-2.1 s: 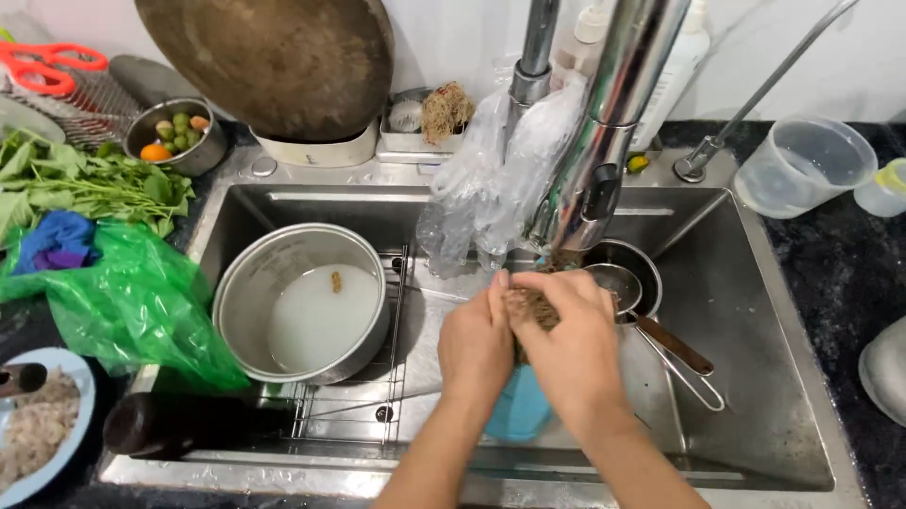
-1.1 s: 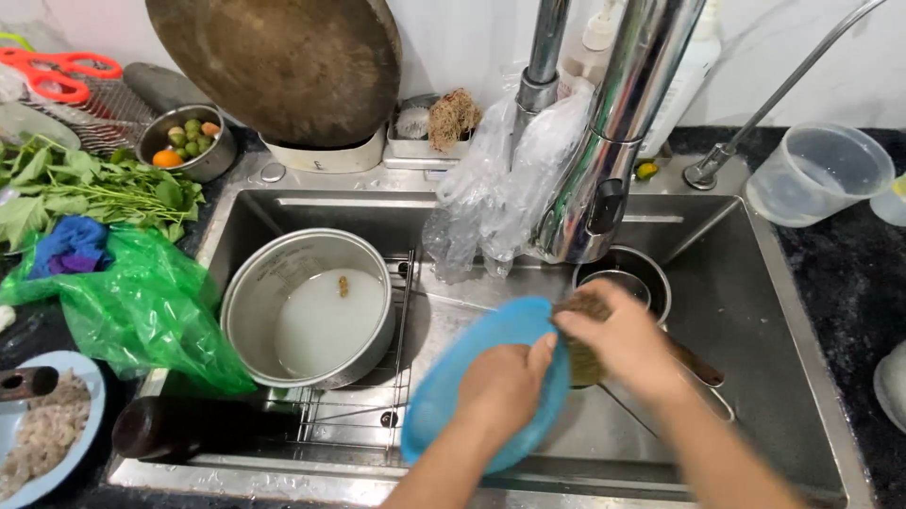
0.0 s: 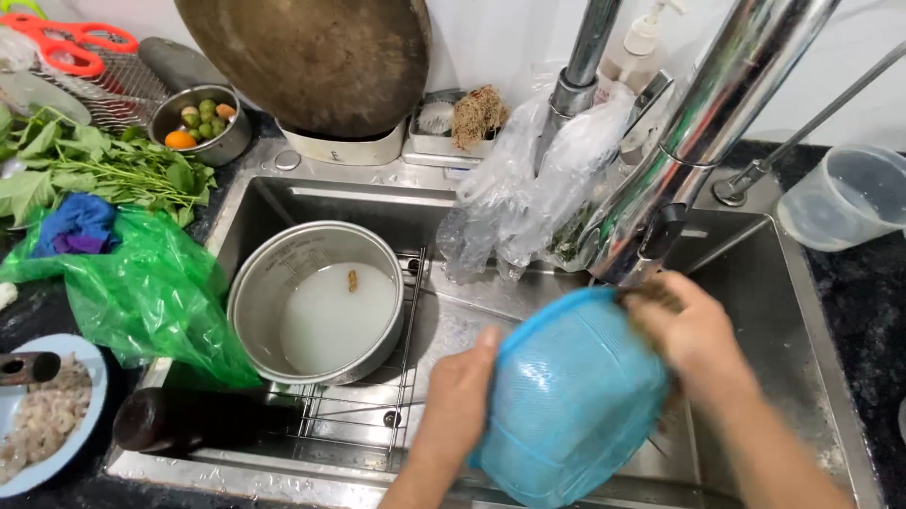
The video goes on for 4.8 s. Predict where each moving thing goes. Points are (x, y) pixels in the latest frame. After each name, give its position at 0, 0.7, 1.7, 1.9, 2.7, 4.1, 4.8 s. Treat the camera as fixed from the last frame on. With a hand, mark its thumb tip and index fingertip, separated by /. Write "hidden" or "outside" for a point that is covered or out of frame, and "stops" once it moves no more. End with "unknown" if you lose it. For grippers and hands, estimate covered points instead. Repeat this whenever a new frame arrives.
blue plastic colander: (573, 396) (554, 392) (553, 374) (573, 388) (553, 387) (639, 384) (597, 351)
brown-green scouring pad: (648, 308) (646, 321) (632, 347) (645, 340) (703, 403) (577, 416) (800, 366)
left hand: (492, 340)/(500, 389) (530, 301)/(511, 335) (524, 291)/(507, 319) (493, 297)/(513, 330) (441, 307)/(460, 327) (549, 416)/(528, 318) (504, 395)/(495, 302)
right hand: (624, 306)/(623, 294) (626, 316)/(619, 294) (647, 313)/(644, 295) (624, 339)/(643, 304) (689, 383)/(680, 355) (586, 425)/(583, 400) (777, 360)/(770, 339)

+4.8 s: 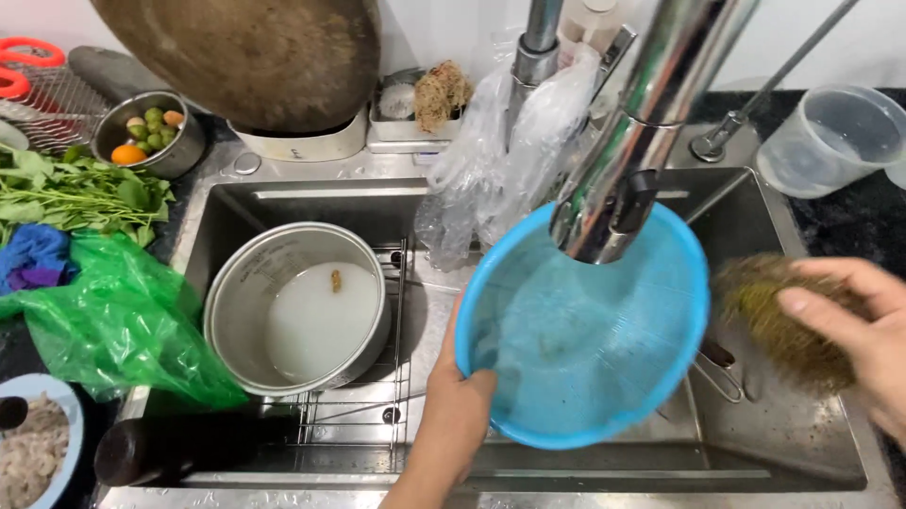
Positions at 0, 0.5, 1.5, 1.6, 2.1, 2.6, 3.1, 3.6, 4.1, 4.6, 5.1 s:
blue plastic colander: (583, 325) (655, 343) (568, 355) (581, 356) (622, 368) (627, 373) (567, 309) (596, 329) (535, 360) (514, 383) (530, 332)
brown-green scouring pad: (786, 320) (574, 345) (604, 138) stops
small dark saucepan with wooden handle: (715, 352) (715, 352) (715, 352) (715, 352) (715, 352) (715, 352) (715, 352) (667, 284) (601, 351) (549, 371) (483, 397)
small metal strainer with wire handle: (719, 379) (719, 379) (719, 379) (719, 379) (719, 379) (719, 379) (719, 379) (719, 379) (636, 409) (647, 411) (657, 412)
chrome faucet lever: (614, 54) (614, 54) (614, 54) (614, 54) (592, 90) (595, 111) stops
left hand: (491, 381)/(475, 286) (560, 396)/(531, 306) (499, 399)/(470, 351) (504, 387)/(475, 344) (518, 334)/(512, 345) (574, 274)/(559, 271) (654, 253)/(631, 250) (578, 260)/(600, 222) (506, 253)/(518, 239) (493, 246)/(491, 235) (475, 253)/(486, 220)
right hand: (763, 316)/(754, 295) (574, 324)/(572, 300) (631, 26)/(598, 45) (592, 64)/(578, 82) (601, 65)/(582, 70) (593, 247)/(586, 253) (665, 361)/(693, 319) (647, 388)/(668, 359) (615, 403)/(600, 349) (501, 246)/(486, 258) (633, 301)/(638, 273)

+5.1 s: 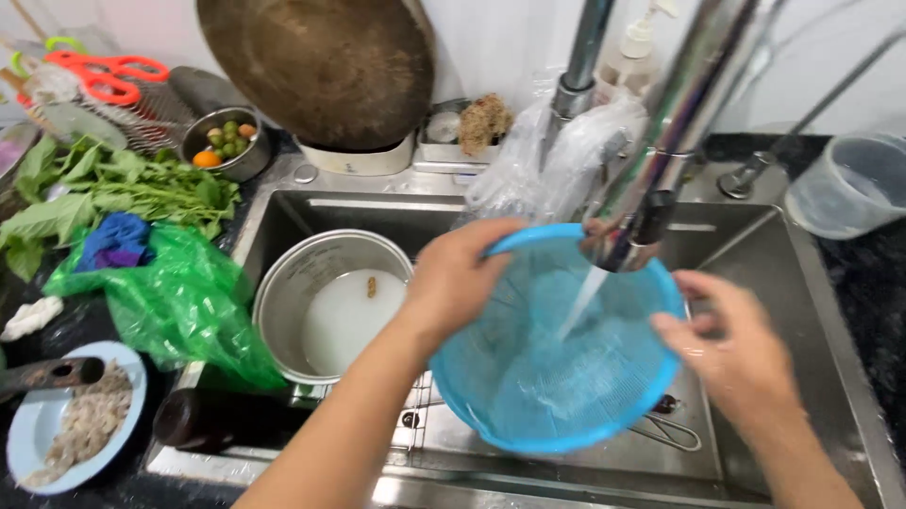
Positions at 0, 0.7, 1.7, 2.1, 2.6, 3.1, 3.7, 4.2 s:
blue plastic colander: (556, 339) (568, 332) (565, 334) (593, 333) (597, 323) (526, 335) (506, 345) (506, 345)
left hand: (509, 261)/(521, 232) (466, 273)/(435, 273) (442, 286)/(480, 301) (456, 291)/(471, 293) (657, 373)/(657, 295) (541, 262)/(552, 232) (474, 248)/(487, 249) (387, 301)/(392, 286)
right hand: (658, 319)/(665, 293) (640, 380)/(657, 363) (595, 233)/(585, 218) (649, 237)/(636, 242) (697, 290)/(672, 279) (571, 262)/(569, 259) (551, 239)/(551, 261) (563, 238)/(552, 255)

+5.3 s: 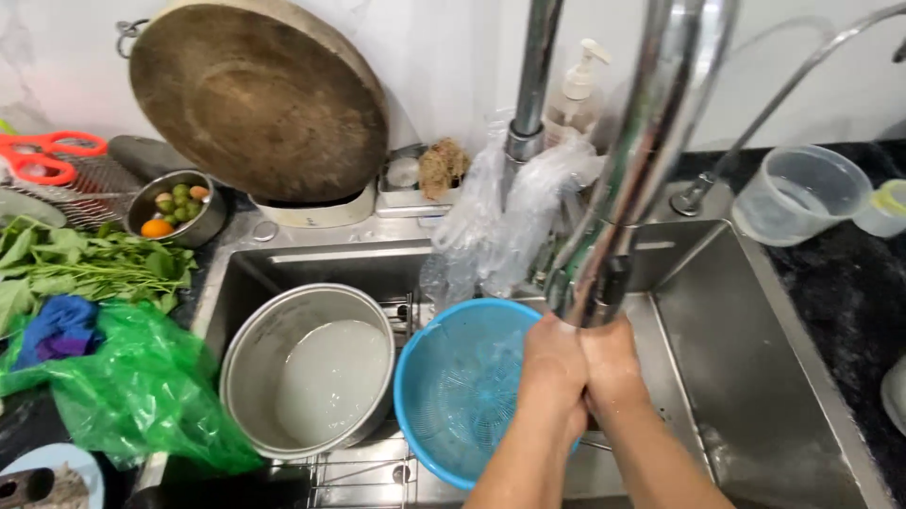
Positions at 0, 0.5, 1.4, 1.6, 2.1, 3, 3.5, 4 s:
blue plastic colander: (481, 393) (481, 393) (575, 338) (546, 400) (545, 394) (659, 411) (515, 363) (554, 340)
left hand: (567, 304)/(590, 308) (558, 294)/(573, 313) (603, 314)/(575, 298) (610, 316)/(590, 313) (593, 312)/(579, 310) (526, 473)/(515, 504) (423, 373)/(406, 385) (439, 398)/(426, 356)
right hand: (556, 310)/(560, 310) (584, 315)/(573, 310) (660, 360)/(652, 340) (641, 403)/(637, 386) (639, 396)/(641, 375) (707, 314)/(713, 311) (590, 353)/(623, 331) (531, 315)/(540, 333)

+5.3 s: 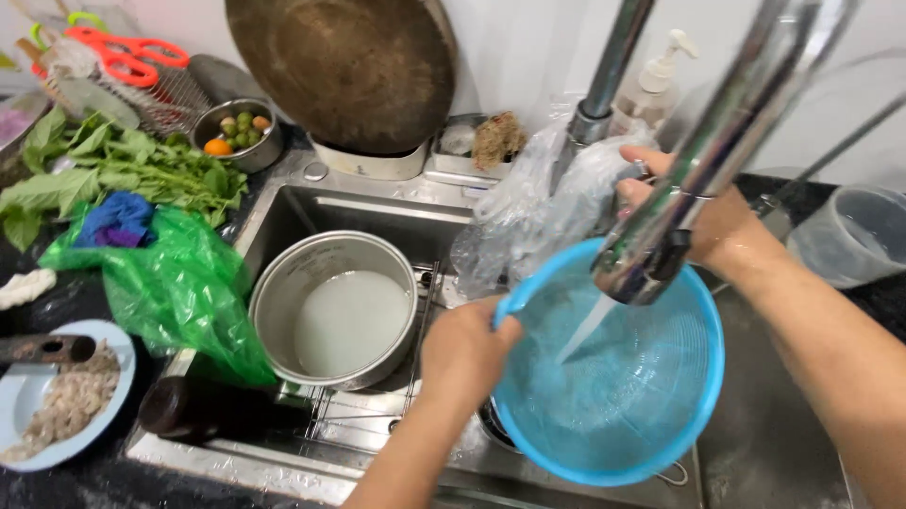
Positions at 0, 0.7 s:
blue plastic colander: (609, 362) (602, 345)
chrome faucet lever: (637, 173) (664, 160)
left hand: (513, 320)/(507, 301) (519, 346)/(537, 291)
right hand: (624, 197)/(623, 158) (687, 371)/(683, 310)

